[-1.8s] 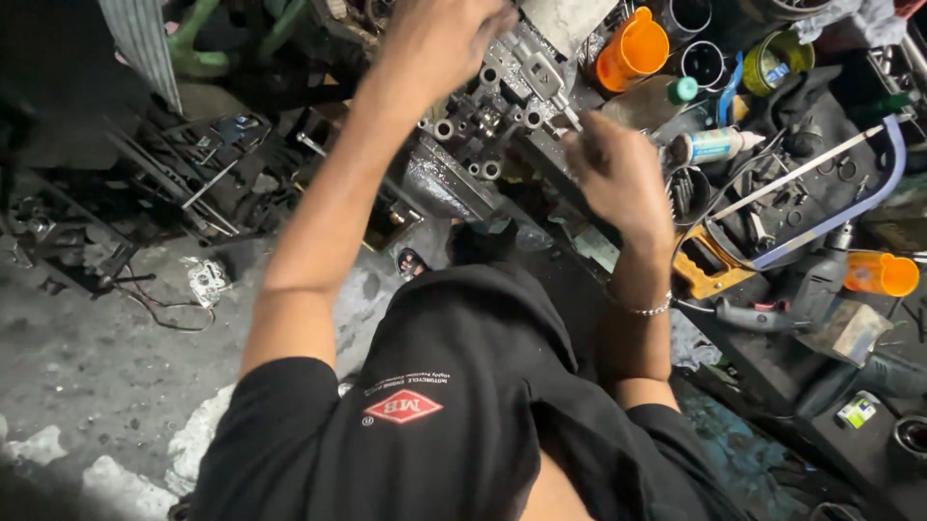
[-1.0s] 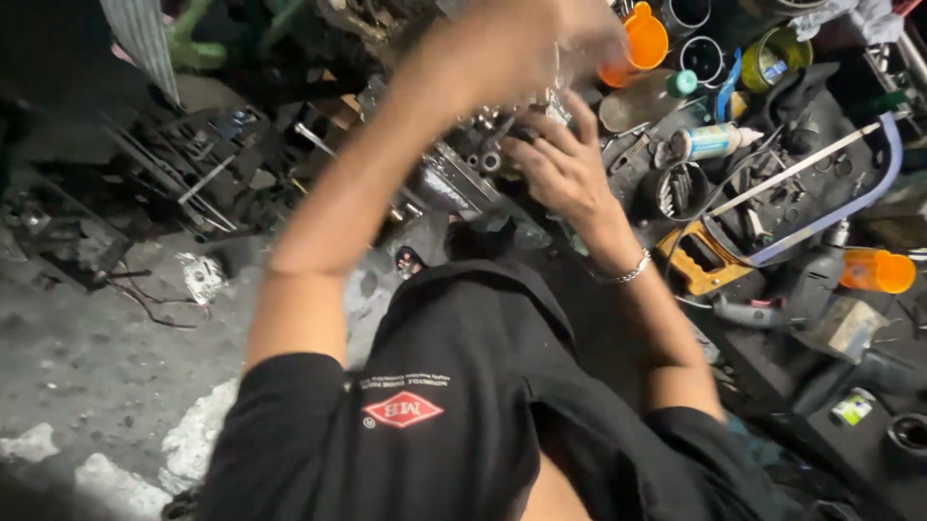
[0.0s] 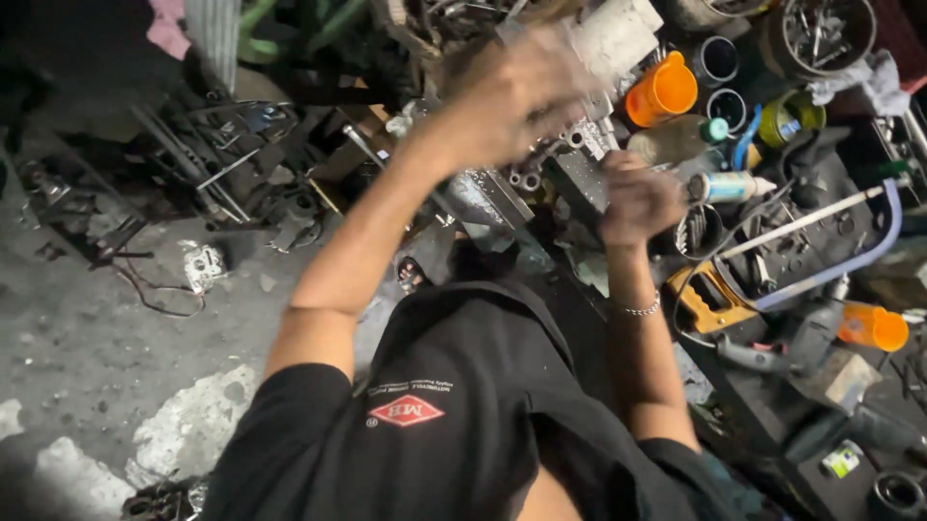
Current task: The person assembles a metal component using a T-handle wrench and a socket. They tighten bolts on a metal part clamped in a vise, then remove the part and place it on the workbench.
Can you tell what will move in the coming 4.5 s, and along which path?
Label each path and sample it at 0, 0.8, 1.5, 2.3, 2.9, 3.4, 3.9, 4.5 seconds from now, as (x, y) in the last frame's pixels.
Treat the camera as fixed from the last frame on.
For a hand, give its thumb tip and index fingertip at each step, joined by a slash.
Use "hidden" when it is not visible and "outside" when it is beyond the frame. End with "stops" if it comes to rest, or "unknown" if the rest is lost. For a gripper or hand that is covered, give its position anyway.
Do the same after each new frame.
T-handle tap wrench: (577, 104) (585, 113) (582, 100) (603, 107) (576, 102) (578, 110) (576, 104) (574, 120)
left hand: (578, 129)/(594, 107) (421, 261)/(425, 258) (356, 185)/(372, 197) (566, 230)/(566, 167) (572, 189)/(561, 118) (584, 172)/(571, 116) (576, 173)/(565, 126) (581, 167)/(577, 121)
right hand: (627, 169)/(625, 163) (567, 191)/(605, 205) (591, 68)/(629, 93) (683, 177)/(683, 170) (562, 115)/(610, 94) (622, 117)/(607, 109) (589, 144)/(556, 99) (588, 142)/(603, 99)

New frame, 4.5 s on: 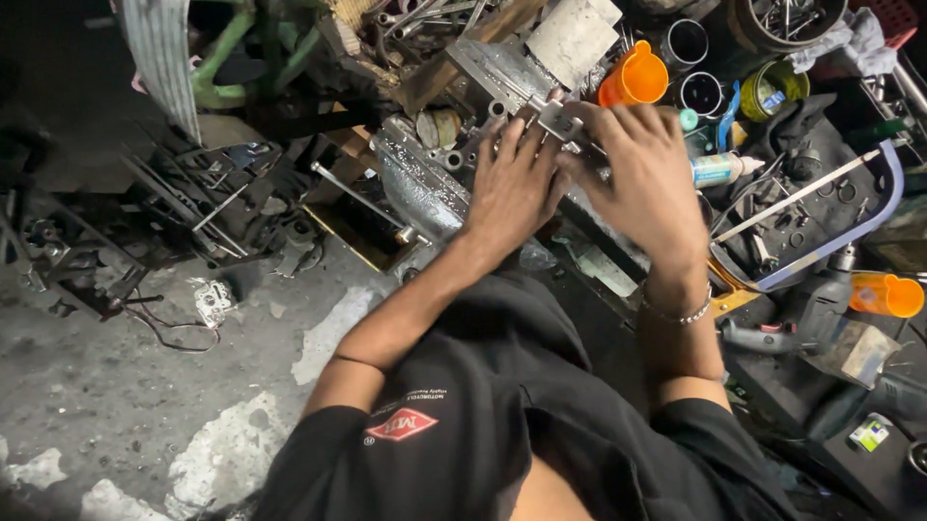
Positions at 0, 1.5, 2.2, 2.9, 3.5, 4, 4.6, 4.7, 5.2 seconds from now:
T-handle tap wrench: (556, 124) (567, 252) (568, 254) (553, 256) (556, 259) (595, 241) (699, 194) (692, 192) (595, 151)
metal rocker arm holder: (490, 145) (490, 145) (490, 145) (490, 145) (490, 145) (490, 145) (490, 145) (490, 145) (427, 137)
thin steel threading tap: hidden (592, 244) (616, 222) (584, 231) hidden hidden hidden hidden hidden
steel vise handle bar: (362, 200) (362, 200) (362, 200) (362, 200) (362, 200) (362, 200) (362, 200) (362, 200) (310, 196)
sliding steel vise jaw: (422, 185) (422, 185) (422, 185) (422, 185) (422, 185) (422, 185) (422, 185) (422, 185) (370, 177)
left hand: (568, 170)/(561, 123) (566, 249)/(570, 245) (571, 260)/(572, 255) (564, 252)/(562, 257) (565, 256)/(562, 261) (579, 254)/(578, 224) (479, 269)/(469, 264) (435, 276)/(415, 255) (291, 202)/(300, 176)
right hand: (569, 148)/(582, 103) (587, 250)/(578, 250) (615, 230)/(628, 238) (594, 242)/(603, 246) (755, 232)/(761, 231) (593, 261)/(588, 256) (659, 220)/(688, 211) (640, 219)/(662, 206) (466, 158)/(468, 166)

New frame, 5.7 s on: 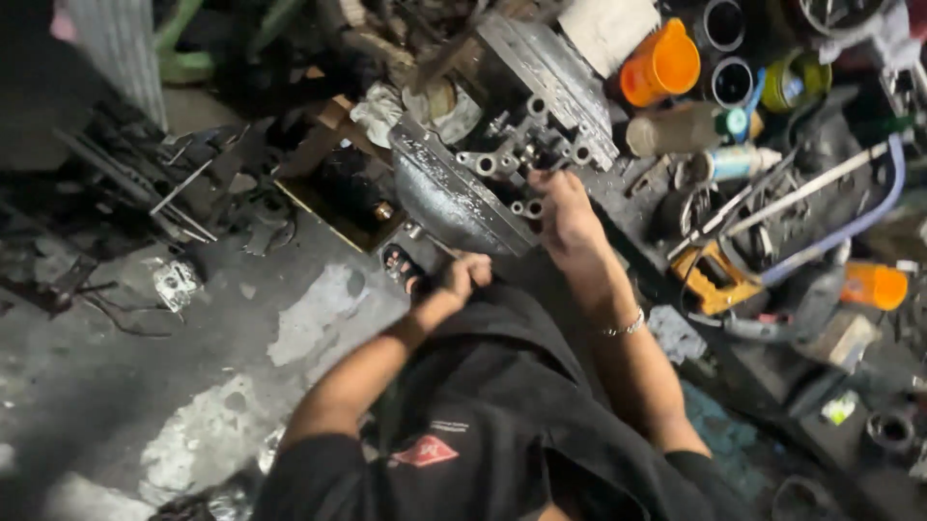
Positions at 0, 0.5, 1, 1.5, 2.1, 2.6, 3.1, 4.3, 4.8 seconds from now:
metal rocker arm holder: (532, 156) (625, 127) (821, 306) (794, 323) (767, 308) (767, 306) (770, 307) (651, 275) (597, 254)
steel vise handle bar: (439, 246) hidden hidden hidden (458, 222) (458, 222) (458, 222) hidden hidden
sliding steel vise jaw: (453, 195) (459, 165) stops
left hand: (472, 225)/(466, 244) (291, 216)/(310, 245) (185, 251)/(212, 272) (256, 200)/(285, 218) (277, 215)/(303, 235) (293, 200)/(326, 236) (305, 182)/(334, 217) (583, 294)/(595, 256) (547, 267)/(545, 244)
right hand: (553, 168)/(540, 172) (626, 152)/(630, 135) (806, 321)/(828, 305) (779, 329)/(798, 317) (758, 312)/(773, 300) (750, 320)/(764, 308) (758, 323)/(773, 309) (631, 299)/(611, 272) (598, 269)/(581, 256)

